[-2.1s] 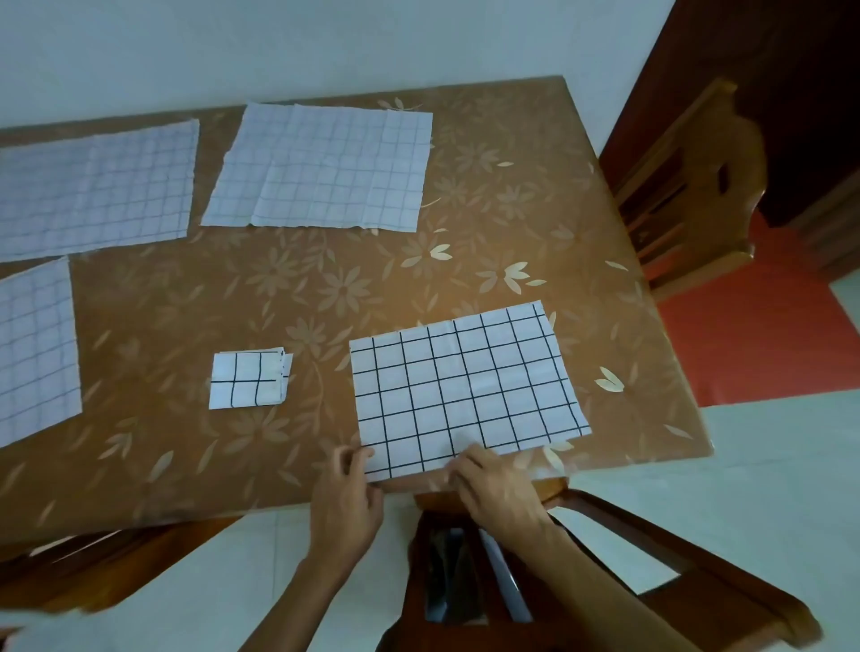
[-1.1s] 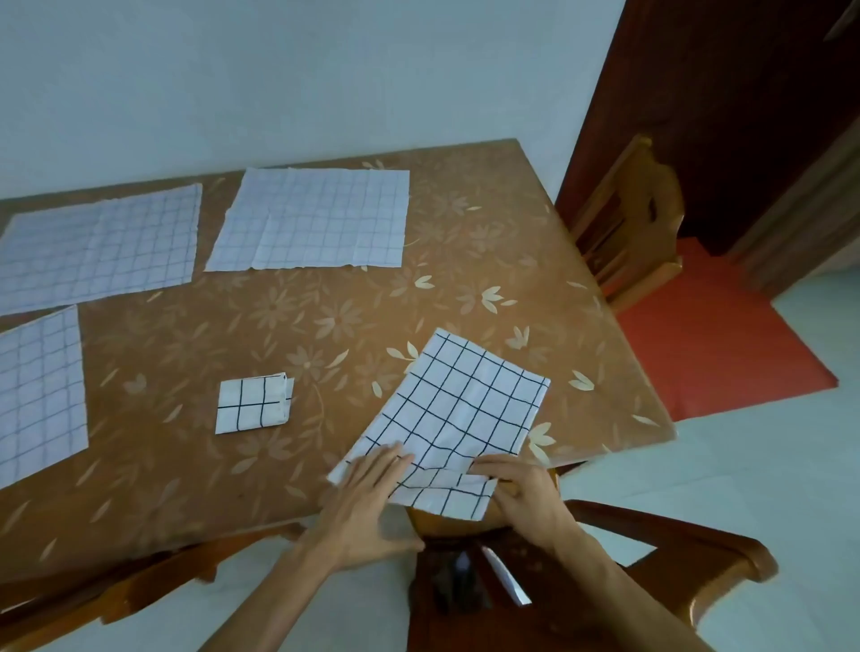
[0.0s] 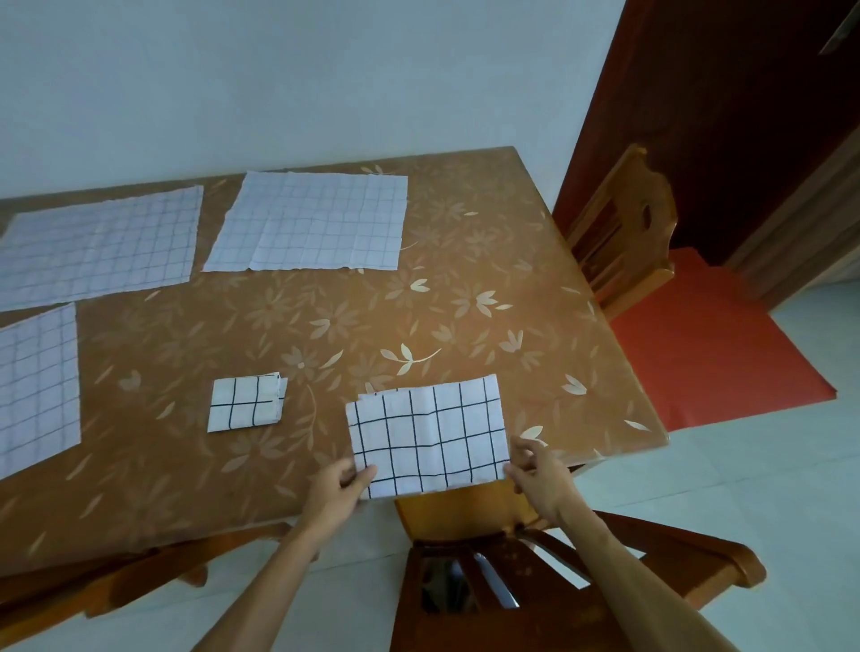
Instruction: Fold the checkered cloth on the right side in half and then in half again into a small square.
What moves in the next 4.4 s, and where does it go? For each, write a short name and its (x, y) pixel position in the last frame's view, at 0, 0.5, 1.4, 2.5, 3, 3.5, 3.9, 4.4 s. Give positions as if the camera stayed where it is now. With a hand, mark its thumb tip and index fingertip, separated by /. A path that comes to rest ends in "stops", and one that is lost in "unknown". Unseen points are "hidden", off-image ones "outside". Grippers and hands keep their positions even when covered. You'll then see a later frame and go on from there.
white checkered cloth: (429, 438) (430, 435) (432, 433) (432, 433) (416, 435) (414, 452) stops
left hand: (379, 464)/(360, 485) (372, 474)/(364, 460) (431, 466)/(421, 432) (429, 464)/(425, 433) (446, 506)/(459, 488) (399, 511)/(427, 503) (382, 490)/(374, 498) (371, 478)/(372, 475)
right hand: (506, 465)/(514, 443) (506, 458)/(514, 440) (444, 454)/(445, 423) (509, 453)/(520, 448) (463, 482)/(465, 498) (493, 484)/(481, 481) (465, 472)/(475, 471) (458, 446)/(458, 463)

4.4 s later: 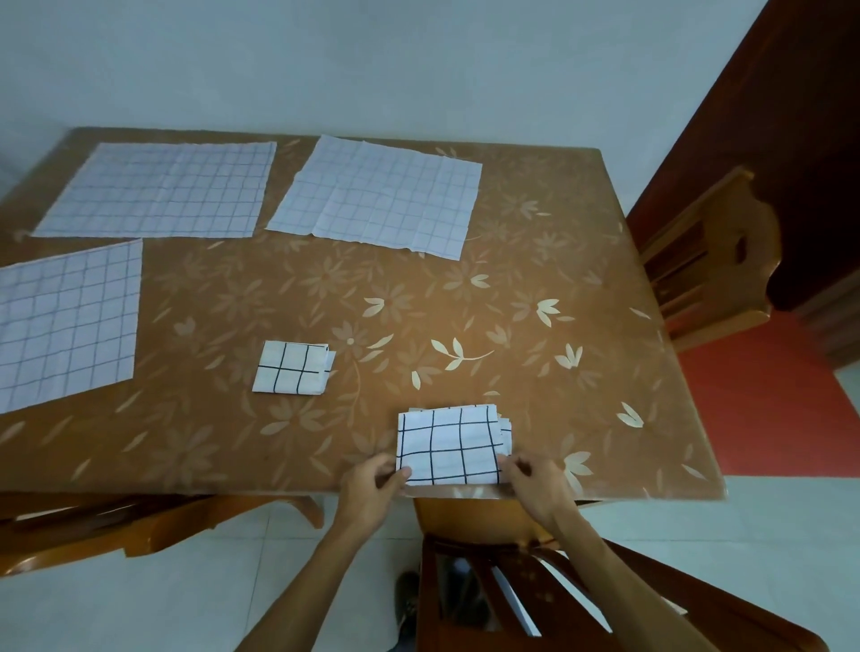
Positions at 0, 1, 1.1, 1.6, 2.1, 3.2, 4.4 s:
white checkered cloth: (453, 445) (473, 445) (472, 443) (467, 462) (465, 471) (453, 462) (448, 454)
left hand: (407, 470)/(408, 467) (423, 459)/(423, 480) (421, 460)/(424, 463) (414, 485)/(414, 488) (417, 490)/(416, 500) (409, 484)/(408, 491) (437, 480)/(432, 447)
right hand: (503, 456)/(499, 474) (509, 459)/(511, 456) (512, 468)/(512, 457) (511, 489)/(506, 472) (513, 479)/(509, 472) (511, 476)/(504, 480) (488, 470)/(482, 457)

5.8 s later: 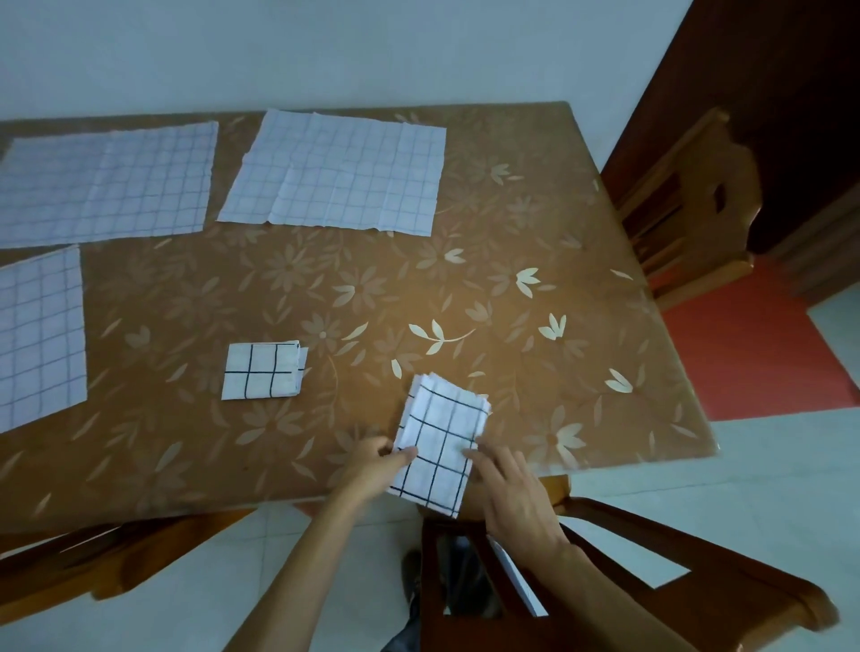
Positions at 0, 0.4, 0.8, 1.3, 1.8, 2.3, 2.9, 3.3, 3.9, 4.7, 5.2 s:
white checkered cloth: (439, 444) (445, 469) (449, 466) (456, 470) (456, 457) (457, 449) (455, 451) (452, 469) (446, 440) (444, 436) (440, 442)
left hand: (418, 446)/(396, 461) (428, 476)/(428, 471) (408, 454)/(419, 456) (419, 452)/(422, 453) (426, 460)/(422, 454) (416, 454)/(412, 423) (412, 477)/(425, 469) (403, 498)/(429, 471) (422, 462)/(424, 447) (429, 478)/(448, 433) (423, 468)/(420, 427)
right hand: (492, 494)/(466, 449) (479, 460)/(478, 454) (486, 466)/(476, 469) (484, 469)/(482, 465) (501, 448)/(495, 438) (506, 461)/(483, 447) (495, 474)/(479, 464) (479, 498)/(474, 471) (482, 435)/(482, 412) (478, 422)/(490, 399) (454, 457)/(461, 418)

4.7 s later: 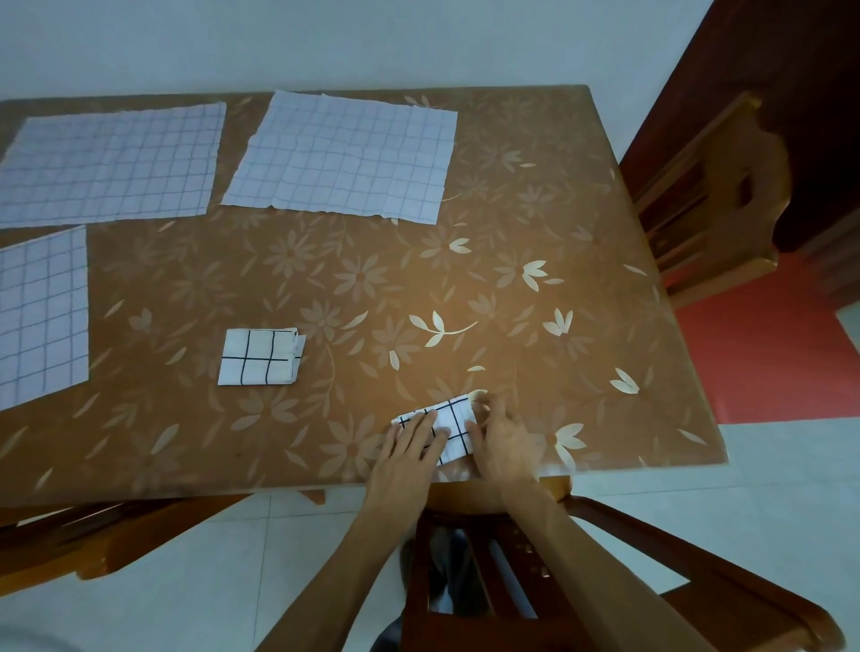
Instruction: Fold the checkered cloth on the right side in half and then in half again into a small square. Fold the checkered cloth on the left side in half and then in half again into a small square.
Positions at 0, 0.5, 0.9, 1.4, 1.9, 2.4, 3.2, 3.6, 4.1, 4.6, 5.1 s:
white checkered cloth: (439, 430) (434, 436) (437, 433) (453, 391) (462, 359) (466, 351) stops
left hand: (423, 472)/(443, 427) (416, 462)/(415, 419) (420, 463)/(415, 424) (427, 451)/(427, 397) (454, 398)/(453, 385) (466, 372)/(456, 340) (203, 471)/(206, 468) outside outside outside outside
right hand: (474, 418)/(488, 394) (447, 452)/(457, 412) (463, 437)/(465, 407) (483, 395)/(486, 406) (492, 368)/(487, 337) (480, 371)/(488, 341) (328, 428)/(330, 429) (20, 565)/(72, 555) outside outside outside

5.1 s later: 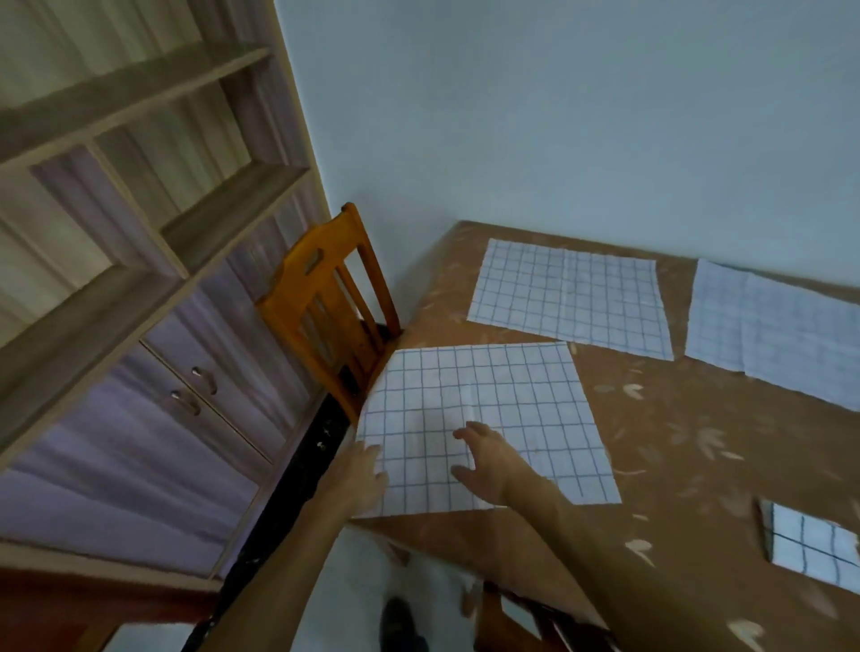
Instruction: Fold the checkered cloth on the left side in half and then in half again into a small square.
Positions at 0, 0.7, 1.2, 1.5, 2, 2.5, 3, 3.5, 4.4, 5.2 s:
white checkered cloth: (473, 422) (480, 430) (489, 423) (525, 448) (553, 461) (559, 449) (566, 442) stops
left hand: (383, 469)/(377, 444) (388, 468)/(376, 482) (381, 456)/(394, 442) (408, 443)/(407, 443) (477, 407)/(475, 410) (510, 443)/(514, 432) (520, 442)/(510, 442) (536, 457)/(536, 441) (549, 468)/(537, 431) (577, 535)/(599, 529)
right hand: (451, 465)/(456, 426) (407, 499)/(414, 454) (486, 481)/(480, 473) (571, 512)/(578, 513) (660, 512)/(673, 502) (647, 474)/(671, 456) (590, 507)/(596, 486) (586, 498)/(594, 469) (593, 482)/(598, 461) (619, 550)/(616, 551)

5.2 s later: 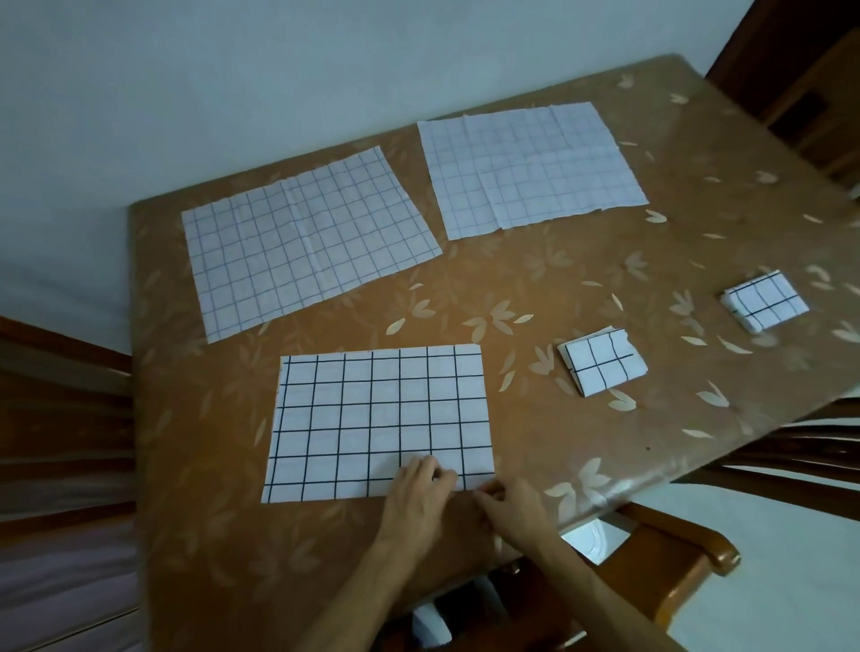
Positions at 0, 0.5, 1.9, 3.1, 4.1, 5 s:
white checkered cloth: (382, 422) (369, 435) (299, 541) (308, 518) stops
left hand: (438, 505)/(453, 482) (415, 513)/(419, 510) (239, 619)/(208, 592) (230, 601)/(220, 587) (234, 593)/(224, 583) (291, 573)/(288, 534)
right hand: (475, 494)/(473, 499) (479, 508)/(461, 488) (357, 508)/(364, 491) (387, 510)/(395, 479) (386, 508)/(396, 482) (308, 551)/(313, 506)

